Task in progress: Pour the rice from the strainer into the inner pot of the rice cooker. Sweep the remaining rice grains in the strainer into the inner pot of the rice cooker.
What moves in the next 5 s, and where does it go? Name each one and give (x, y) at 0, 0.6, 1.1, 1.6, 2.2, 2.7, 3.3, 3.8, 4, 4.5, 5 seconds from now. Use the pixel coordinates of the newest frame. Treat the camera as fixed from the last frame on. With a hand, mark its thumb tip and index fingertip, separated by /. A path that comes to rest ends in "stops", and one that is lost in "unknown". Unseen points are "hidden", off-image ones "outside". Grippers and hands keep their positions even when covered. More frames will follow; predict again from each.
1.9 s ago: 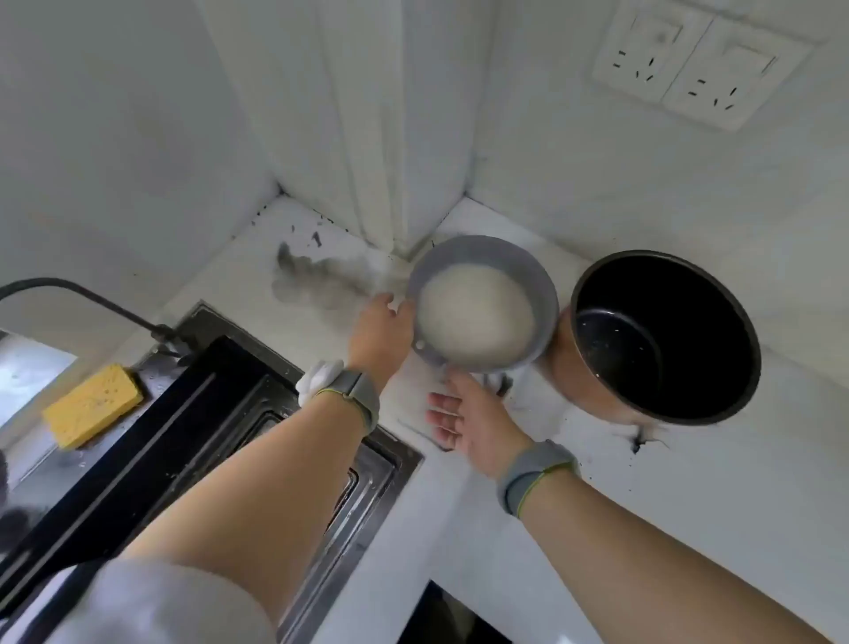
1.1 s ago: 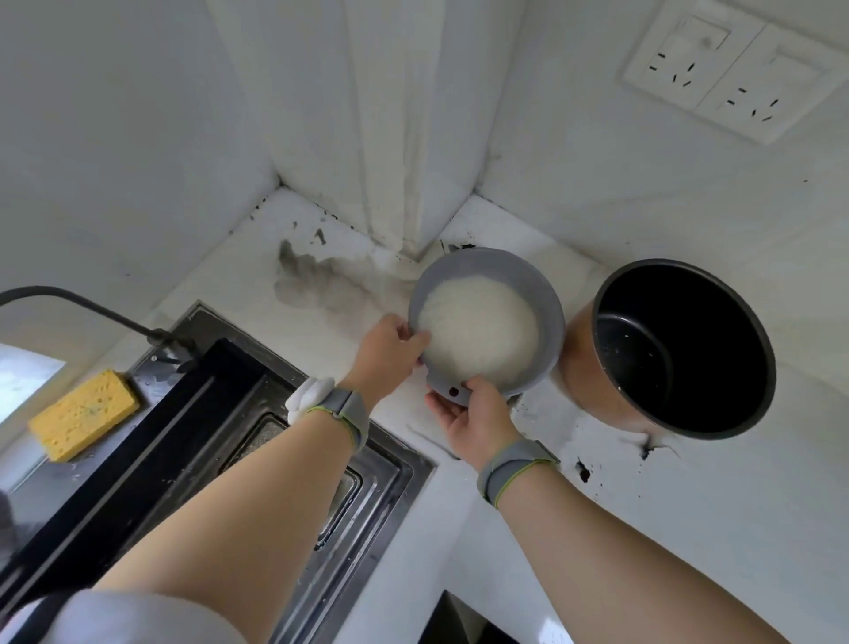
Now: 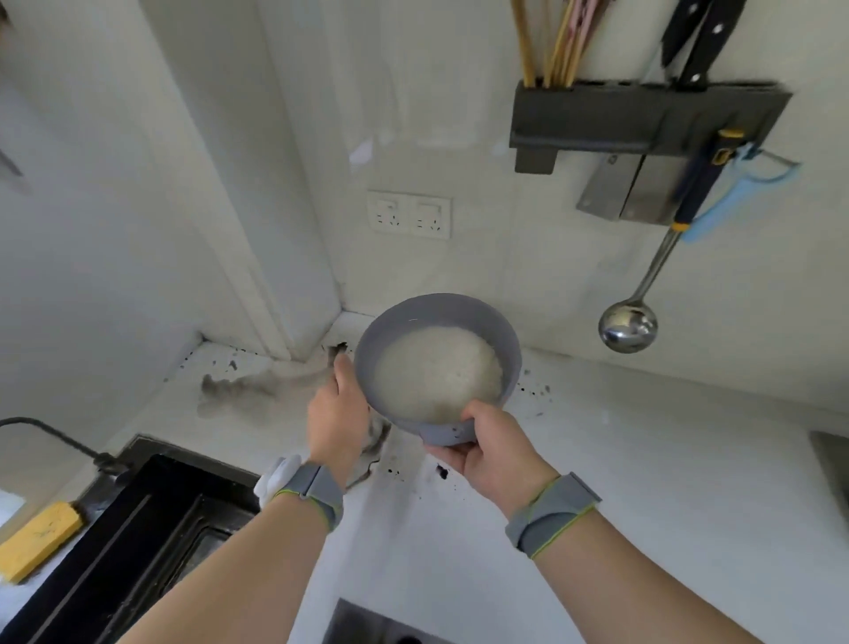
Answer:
gray plastic rice strainer bowl: (438, 367) (619, 386) (604, 392) (547, 385) (524, 349) (496, 348) (473, 350) (458, 399) (460, 394) (464, 385) (514, 374)
black and copper rice cooker inner pot: (458, 362) (455, 362) (457, 391) (453, 416) (456, 415) (464, 416) (468, 418) (464, 419) (464, 420) (464, 419) (464, 432)
left hand: (340, 361)/(367, 384) (431, 385)/(419, 381) (413, 408)/(415, 389) (396, 418)/(410, 402) (395, 419)/(411, 397) (400, 420)/(417, 396) (400, 421)/(415, 400) (392, 429)/(413, 403) (392, 428)/(414, 401) (400, 423)/(412, 398) (399, 430)/(404, 413)
right hand: (453, 424)/(448, 406) (629, 445)/(622, 431) (623, 447)/(615, 426) (580, 428)/(575, 423) (564, 379)/(564, 359) (547, 377)/(566, 317) (533, 387)/(536, 324) (524, 426)/(509, 376) (525, 423)/(510, 360) (531, 417)/(522, 353) (560, 411)/(557, 377)

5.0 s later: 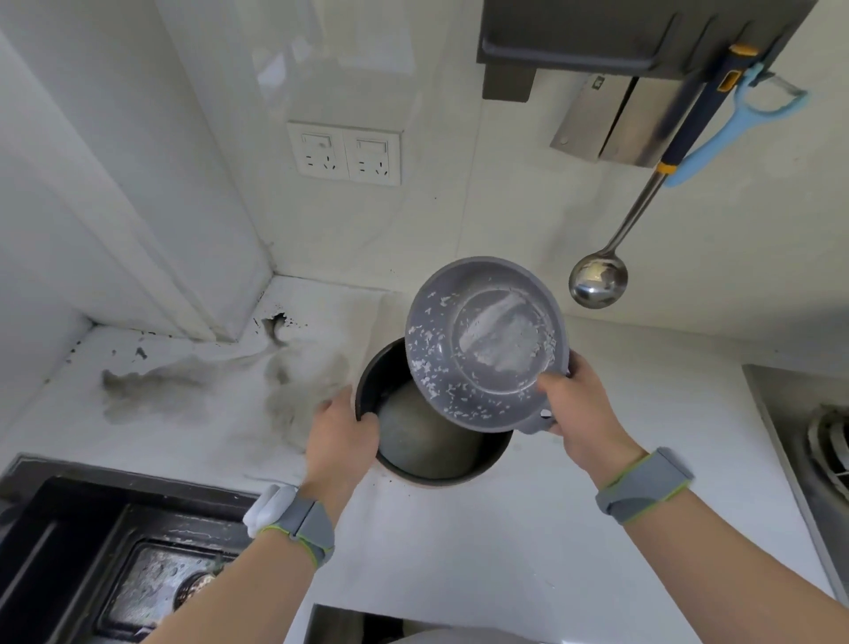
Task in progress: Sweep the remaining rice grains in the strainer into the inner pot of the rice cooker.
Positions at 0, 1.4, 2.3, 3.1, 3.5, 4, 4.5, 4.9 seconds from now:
gray plastic rice strainer bowl: (487, 344) (479, 349) (491, 359) (497, 324) (497, 345) (490, 331) (476, 304) (461, 287)
left hand: (362, 420)/(364, 398) (528, 409)/(553, 397) (491, 384)/(513, 378) (488, 373)/(485, 380) (452, 366)/(449, 314) (487, 397)/(468, 357) (484, 377)/(491, 340) (488, 365)/(498, 342)
right hand: (542, 385)/(534, 346) (547, 380)/(540, 309) (560, 378)/(542, 313) (560, 340)/(561, 273) (561, 351)/(561, 288) (556, 336)/(572, 285) (548, 326)/(556, 260) (535, 319)/(539, 242)

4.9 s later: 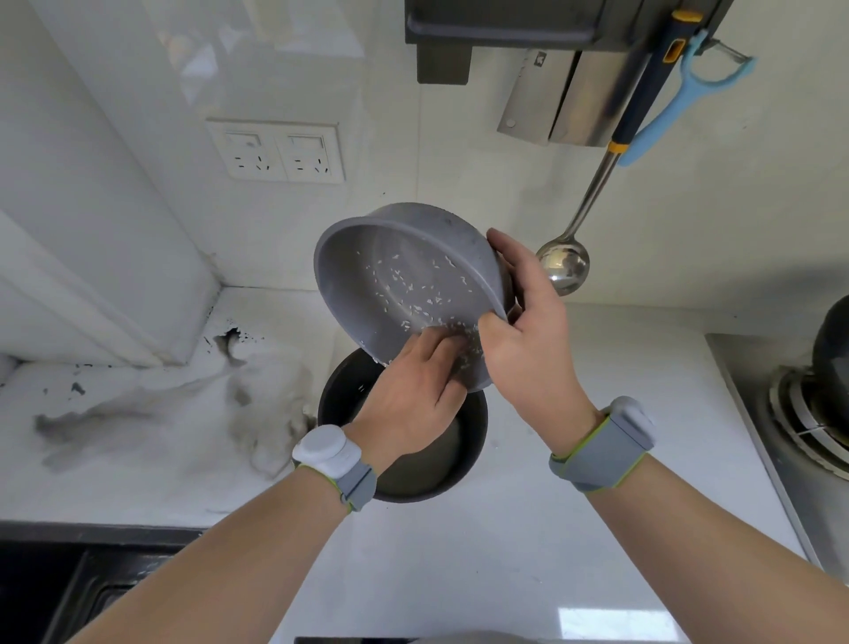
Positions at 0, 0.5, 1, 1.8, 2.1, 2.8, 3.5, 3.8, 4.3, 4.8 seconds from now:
gray plastic rice strainer bowl: (413, 296) (441, 309) (452, 340) (465, 339) (476, 335) (451, 370) (448, 364) (448, 366) (449, 362) (454, 360)
left hand: (452, 372)/(461, 346) (412, 441)/(406, 433) (413, 449)/(392, 417) (405, 388)/(410, 400) (392, 420)/(404, 404) (456, 367)/(437, 319) (470, 379)/(481, 345) (442, 351)/(459, 328) (441, 358)/(460, 333) (456, 403)/(484, 397)
right hand: (494, 324)/(491, 240) (511, 332)/(517, 259) (518, 355)/(517, 285) (538, 352)/(537, 292) (548, 350)/(550, 293) (522, 382)/(519, 322) (522, 385)/(498, 318) (526, 384)/(503, 316) (529, 383)/(507, 311) (535, 384)/(521, 308)

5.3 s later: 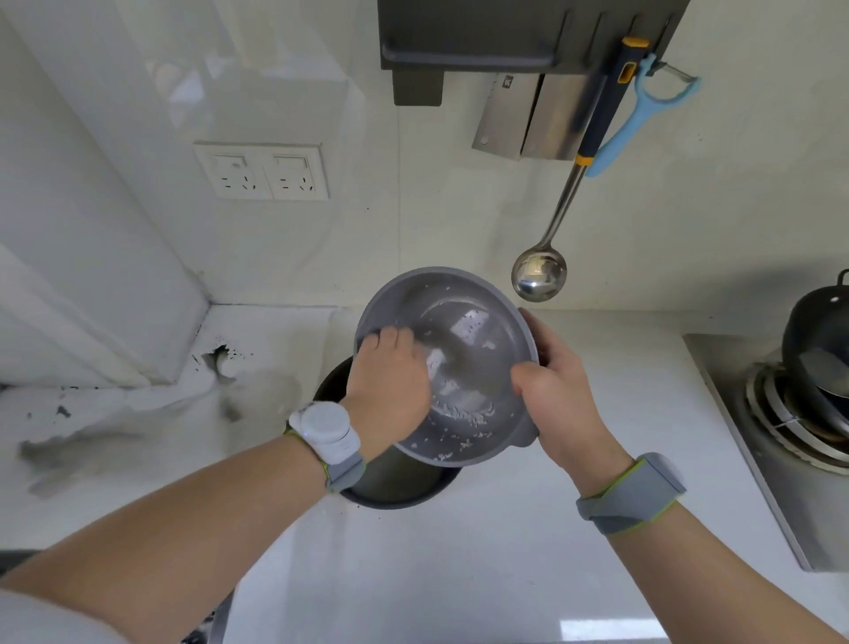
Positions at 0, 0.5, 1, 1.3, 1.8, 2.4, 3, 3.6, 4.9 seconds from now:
gray plastic rice strainer bowl: (446, 365) (445, 373) (445, 357) (437, 361) (445, 337) (446, 353) (452, 355) (450, 344) (445, 338)
left hand: (416, 374)/(408, 354) (409, 373)/(410, 343) (422, 403)/(422, 395) (405, 344)/(412, 318) (420, 369)/(440, 358) (438, 404)/(421, 397) (421, 386)/(406, 337) (439, 398)/(420, 355) (421, 360)/(435, 341)
right hand: (521, 381)/(499, 313) (516, 380)/(490, 324) (512, 363)/(509, 299) (514, 367)/(495, 302) (523, 357)/(518, 288) (520, 364)/(514, 292) (529, 370)/(523, 297) stops

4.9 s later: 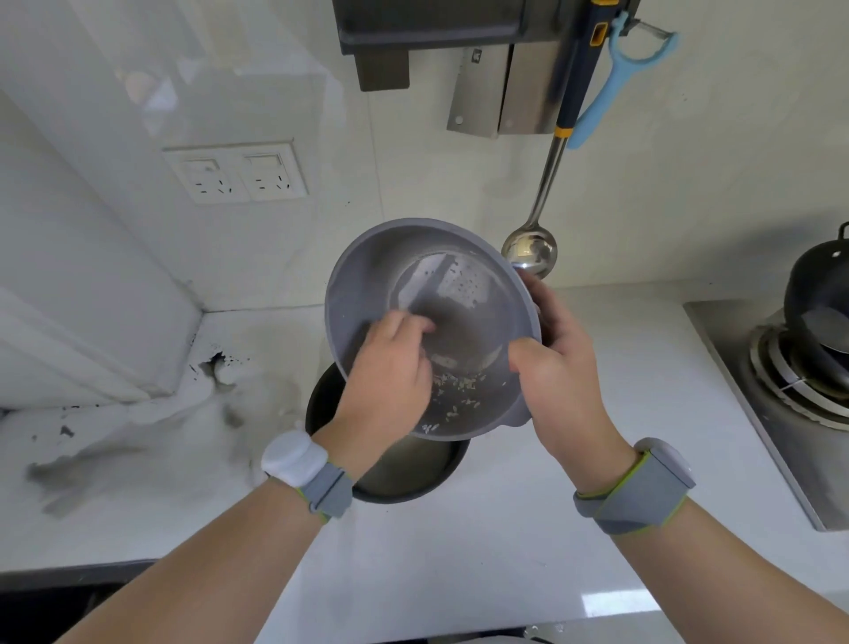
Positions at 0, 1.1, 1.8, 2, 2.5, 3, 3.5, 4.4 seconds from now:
gray plastic rice strainer bowl: (432, 328) (406, 348) (425, 338) (417, 339) (418, 335) (421, 319) (423, 322) (388, 311)
left hand: (412, 353)/(425, 332) (447, 387)/(477, 353) (443, 417)/(453, 390) (475, 381)/(494, 332) (456, 378)/(474, 341) (452, 378)/(459, 364) (443, 386)/(442, 387) (435, 417)/(454, 362)
right hand: (519, 356)/(514, 278) (495, 365)/(481, 284) (512, 352)/(504, 272) (508, 363)/(494, 285) (501, 358)/(493, 282) (503, 347)/(498, 270) (504, 339)/(498, 264) (476, 341)/(470, 256)

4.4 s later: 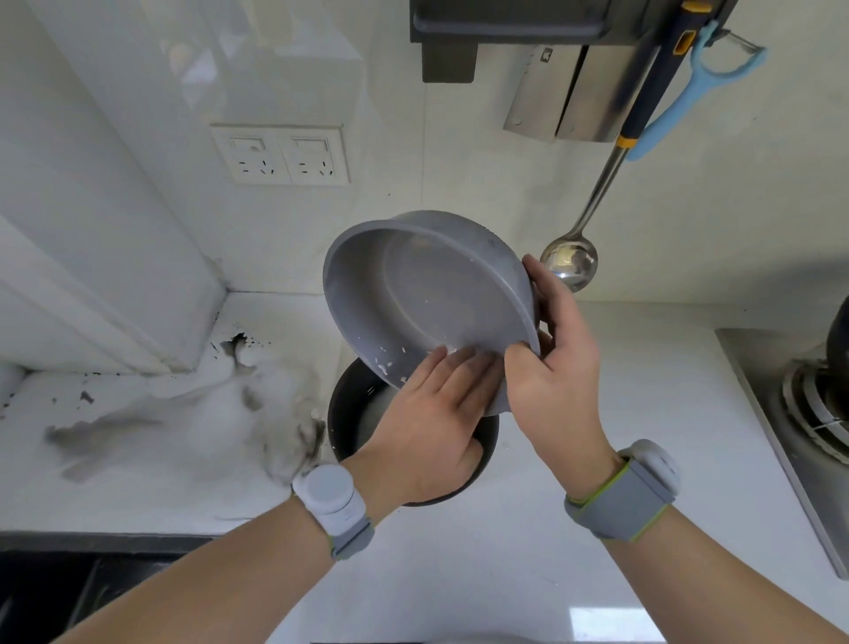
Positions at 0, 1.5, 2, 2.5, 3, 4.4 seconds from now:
gray plastic rice strainer bowl: (432, 312) (448, 326) (434, 327) (428, 328) (440, 323) (469, 324)
left hand: (465, 424)/(489, 370) (433, 424)/(435, 345) (424, 435)/(439, 382) (421, 436)/(443, 388) (444, 411)/(452, 379) (416, 450)/(403, 416)
right hand: (522, 352)/(525, 263) (533, 362)/(541, 283) (522, 357)/(524, 281) (518, 354)/(513, 280) (527, 353)/(528, 277) (547, 355)/(554, 282)

